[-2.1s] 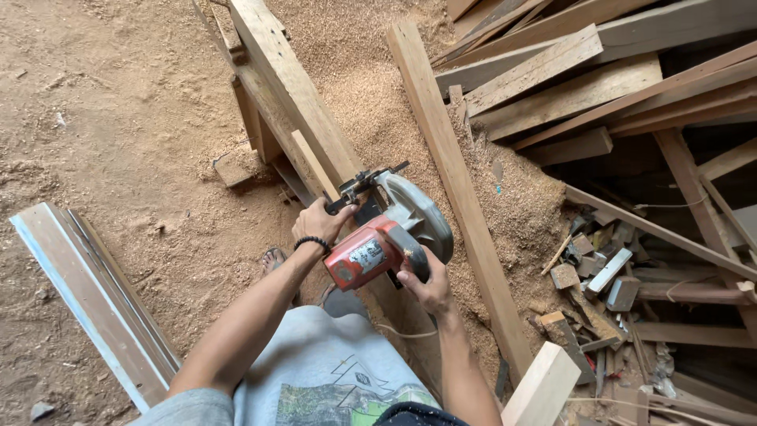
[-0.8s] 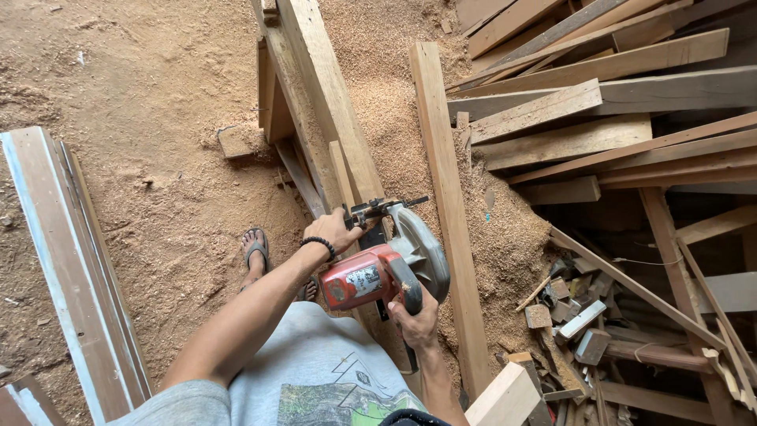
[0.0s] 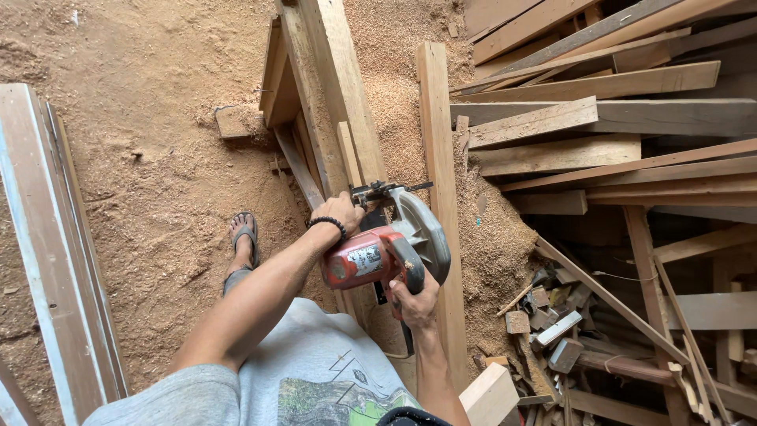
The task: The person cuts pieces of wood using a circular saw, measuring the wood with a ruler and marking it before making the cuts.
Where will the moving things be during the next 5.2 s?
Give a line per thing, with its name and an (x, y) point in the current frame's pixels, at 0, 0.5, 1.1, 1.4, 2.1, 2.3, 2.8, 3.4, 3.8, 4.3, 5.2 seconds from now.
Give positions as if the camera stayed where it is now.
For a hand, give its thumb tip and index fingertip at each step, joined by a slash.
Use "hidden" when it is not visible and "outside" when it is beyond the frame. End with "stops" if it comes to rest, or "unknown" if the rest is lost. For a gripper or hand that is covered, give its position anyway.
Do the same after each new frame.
left hand: (360, 214)/(346, 214) (357, 221)/(347, 226) (357, 221)/(347, 224) (360, 219)/(351, 225) (359, 223)/(350, 227) (361, 222)/(351, 227) (364, 217)/(355, 225) (364, 213)/(353, 222) (364, 214)/(352, 221) (370, 215)/(351, 197) (367, 213)/(369, 206)

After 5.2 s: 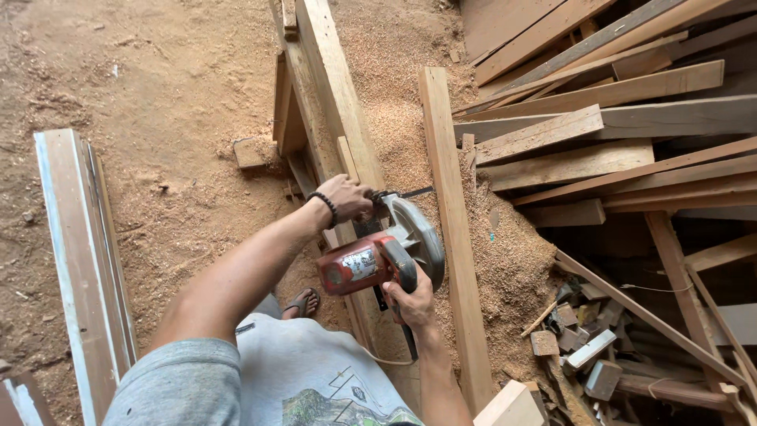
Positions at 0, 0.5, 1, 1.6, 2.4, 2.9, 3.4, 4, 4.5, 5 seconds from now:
red and grey circular saw: (383, 248) (384, 246) (383, 247) (383, 247) (383, 261) (383, 255) (386, 253) (384, 248) (380, 246) (388, 274)
left hand: (367, 223)/(369, 216) (364, 217)/(358, 213) (375, 217)/(360, 203) (366, 212)/(359, 205) (364, 185)/(364, 184) (364, 183)/(364, 186) (367, 176)/(362, 182) (362, 179)/(359, 184) (362, 180)/(357, 185) (369, 185)/(369, 182)
right hand: (384, 292)/(390, 281) (379, 291)/(386, 280) (386, 286)/(395, 282) (380, 281)/(395, 283) (390, 301)/(401, 299) (391, 294)/(399, 293) (397, 292)/(402, 283) (394, 289)/(399, 280) (389, 284)/(395, 281) (397, 319)/(405, 316)

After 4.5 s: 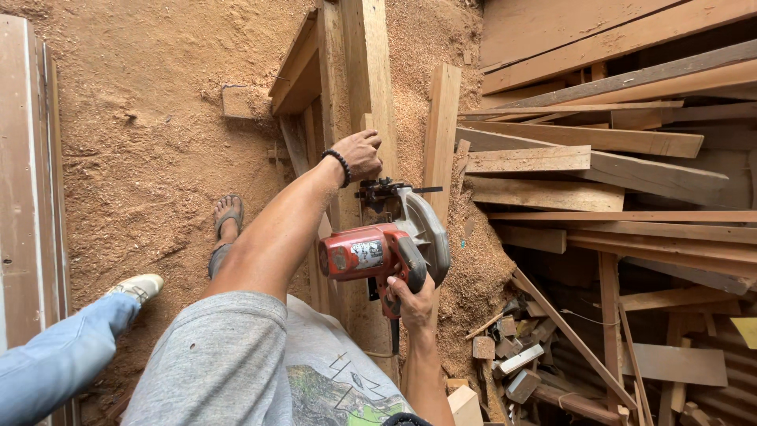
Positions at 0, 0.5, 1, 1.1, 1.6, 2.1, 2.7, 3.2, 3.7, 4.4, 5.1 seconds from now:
red and grey circular saw: (388, 241) (390, 271) (388, 254) (387, 251) (385, 239) (384, 232) (383, 223) (380, 215) (381, 207) (379, 193) (379, 176)
left hand: (381, 168)/(374, 171) (384, 174)/(384, 170) (384, 166)/(383, 172) (383, 170)/(383, 172) (377, 146)/(376, 146) (376, 144)/(375, 148) (377, 140)/(374, 144) (373, 122)/(375, 122) (373, 122)/(373, 125) (370, 125)/(371, 126) (349, 103)/(367, 101)
right hand: (390, 282)/(396, 280) (392, 318)/(399, 316) (391, 299)/(396, 296) (389, 296)/(395, 293) (386, 282)/(394, 281) (384, 275)/(391, 274) (381, 265)/(389, 264) (380, 256)/(386, 253) (380, 249)/(386, 246) (375, 233)/(382, 231) (365, 213)/(373, 209)

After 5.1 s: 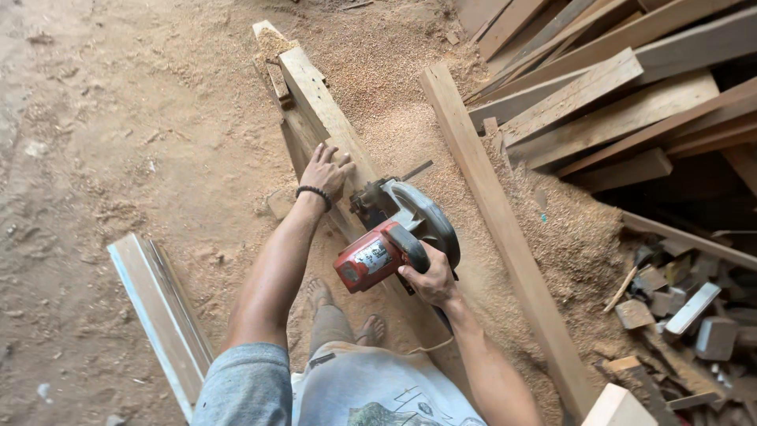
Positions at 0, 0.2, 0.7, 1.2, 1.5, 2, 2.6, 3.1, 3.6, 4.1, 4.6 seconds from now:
red and grey circular saw: (393, 234) (392, 231) (387, 220) (379, 214) (373, 207) (365, 198) (367, 183) (348, 177) (356, 165) (340, 160) (335, 150)
left hand: (343, 181)/(358, 169) (338, 186)/(356, 172) (330, 188)/(331, 163) (335, 259)/(323, 245) (329, 251)/(314, 240) (314, 239)/(303, 228) (311, 179)/(295, 183) (318, 151)/(297, 157) (268, 158)/(269, 170) (284, 192)/(276, 191) (279, 181)/(271, 184)
right hand: (396, 273)/(402, 265) (397, 269)/(401, 262) (385, 257)/(391, 251) (378, 249)/(381, 241) (371, 243)/(374, 234) (359, 231)/(360, 221) (354, 217)/(355, 211) (345, 203)/(344, 194) (335, 191)/(336, 182) (333, 184)/(336, 179) (329, 172)/(331, 170)

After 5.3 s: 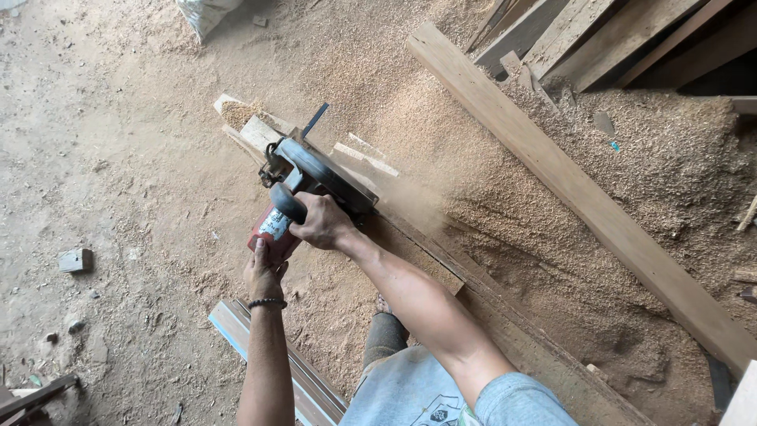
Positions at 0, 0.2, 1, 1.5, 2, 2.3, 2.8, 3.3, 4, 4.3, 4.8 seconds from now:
red and grey circular saw: (302, 195) (296, 191) (279, 181) (268, 175) (258, 169) (255, 167) (244, 161) (233, 145) (343, 179) (468, 240) (583, 301)
short light wooden plank: (388, 239) (388, 239) (388, 239) (388, 239) (388, 239) (388, 239) (388, 239) (388, 239) (388, 239) (338, 209) (394, 268)
left hand: (261, 241)/(264, 243) (255, 238)/(259, 241) (231, 227)/(239, 235) (217, 221)/(228, 229) (206, 222)/(220, 227) (202, 220)/(216, 226) (194, 212)/(209, 221) (188, 195)/(200, 207) (298, 243)/(297, 232) (392, 257)/(381, 246) (444, 329)/(387, 305)
right hand: (292, 230)/(294, 224) (287, 226)/(288, 219) (257, 212)/(262, 206) (246, 205)/(251, 200) (235, 198)/(240, 193) (231, 194)/(237, 189) (219, 186)/(226, 182) (206, 170)/(210, 162) (349, 250)/(348, 227) (464, 310)/(472, 295) (577, 370)/(585, 357)

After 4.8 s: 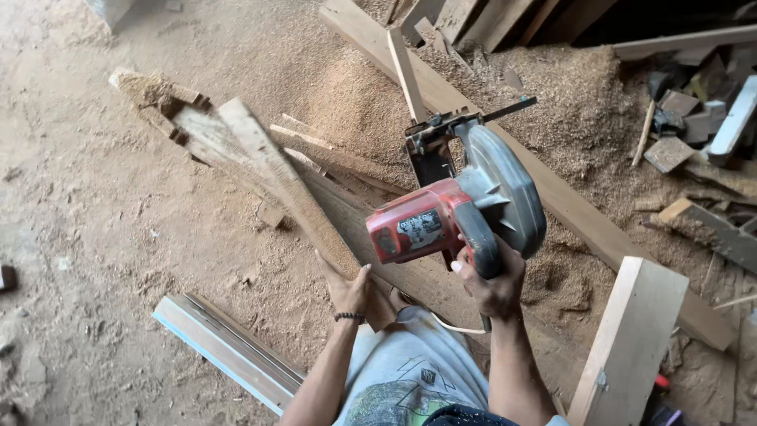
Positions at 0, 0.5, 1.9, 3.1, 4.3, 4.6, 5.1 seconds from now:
red and grey circular saw: (457, 204) (439, 212) (333, 167) (395, 280) (388, 267) (383, 265) (373, 258)
short light wooden plank: (305, 211) (331, 212) (281, 167) (267, 169) stops
left hand: (370, 273)/(314, 258) (353, 287)/(309, 264) (300, 189)/(323, 168) (313, 272)/(320, 264) (337, 236)/(332, 207) (335, 233)/(332, 208) (323, 232)/(297, 180)
right hand: (456, 265)/(462, 252) (457, 274)/(461, 250) (328, 244)/(349, 219) (413, 335)/(425, 325) (403, 303)/(409, 297) (397, 300)/(403, 292) (382, 293)/(391, 288)

